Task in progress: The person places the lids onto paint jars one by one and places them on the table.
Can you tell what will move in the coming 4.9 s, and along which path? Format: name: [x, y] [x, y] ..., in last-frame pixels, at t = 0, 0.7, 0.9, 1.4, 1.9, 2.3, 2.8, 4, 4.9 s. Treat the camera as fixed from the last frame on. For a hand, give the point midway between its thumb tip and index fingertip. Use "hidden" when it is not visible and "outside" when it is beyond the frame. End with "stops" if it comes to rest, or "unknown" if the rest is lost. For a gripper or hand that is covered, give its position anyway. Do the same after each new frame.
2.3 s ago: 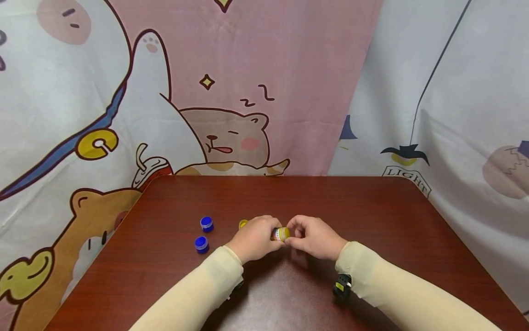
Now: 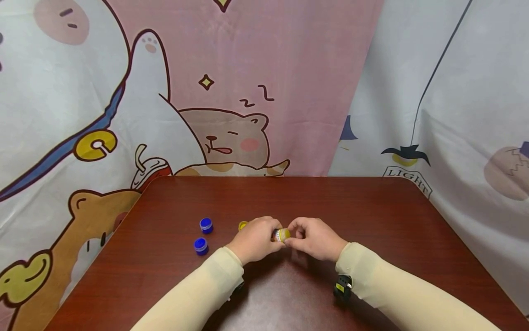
yellow paint jar: [279, 235] [279, 235] [279, 235] [280, 237] [279, 240] [279, 238] [279, 238] [245, 249] [244, 251]
clear lid with yellow paint: [285, 234] [285, 234] [285, 234] [285, 236] [285, 238] [285, 237] [284, 236] [247, 247] [245, 248]
left hand: [286, 241] [287, 241] [287, 241] [286, 242] [287, 243] [287, 242] [286, 242] [250, 253] [246, 255]
right hand: [290, 240] [290, 240] [290, 241] [290, 242] [290, 243] [290, 243] [288, 241] [332, 209] [344, 210]

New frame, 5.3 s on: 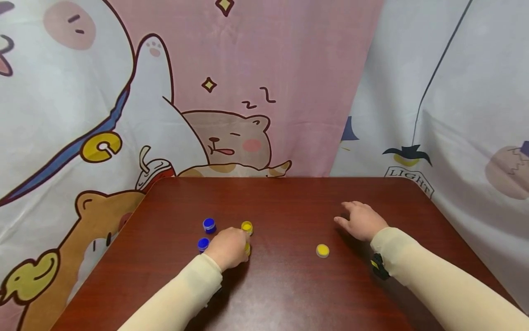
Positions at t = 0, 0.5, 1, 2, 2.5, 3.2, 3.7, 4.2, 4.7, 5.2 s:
yellow paint jar: [247, 228] [247, 228] [247, 228] [247, 228] [249, 227] hidden hidden hidden [248, 219] [260, 223]
clear lid with yellow paint: [322, 250] [322, 250] [320, 250] [319, 251] [319, 250] [319, 250] [319, 250] [318, 250] [311, 242] [301, 231]
left hand: [248, 256] [249, 256] [248, 256] [251, 230] [254, 230] [252, 234] [252, 234] [250, 229] [252, 224] [263, 227]
right hand: [342, 214] [322, 249] [324, 256] [324, 257] [323, 258] [324, 257] [323, 258] [324, 257] [313, 248] [302, 234]

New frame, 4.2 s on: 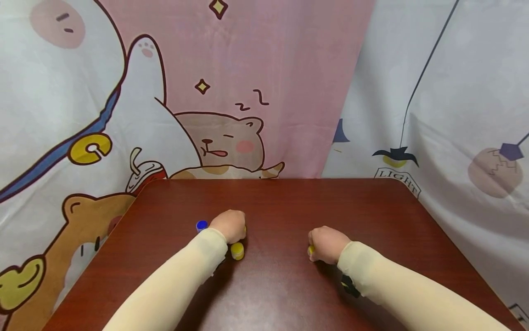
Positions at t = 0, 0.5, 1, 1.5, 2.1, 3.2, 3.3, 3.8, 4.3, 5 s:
yellow paint jar: hidden [242, 221] [254, 225] [266, 229] [271, 232] stops
clear lid with yellow paint: [312, 250] [304, 242] [295, 232] [286, 229] [280, 229] stops
left hand: [244, 231] [246, 225] [257, 228] [269, 234] [276, 238] stops
right hand: [317, 257] [307, 248] [295, 235] [287, 233] [283, 233] stops

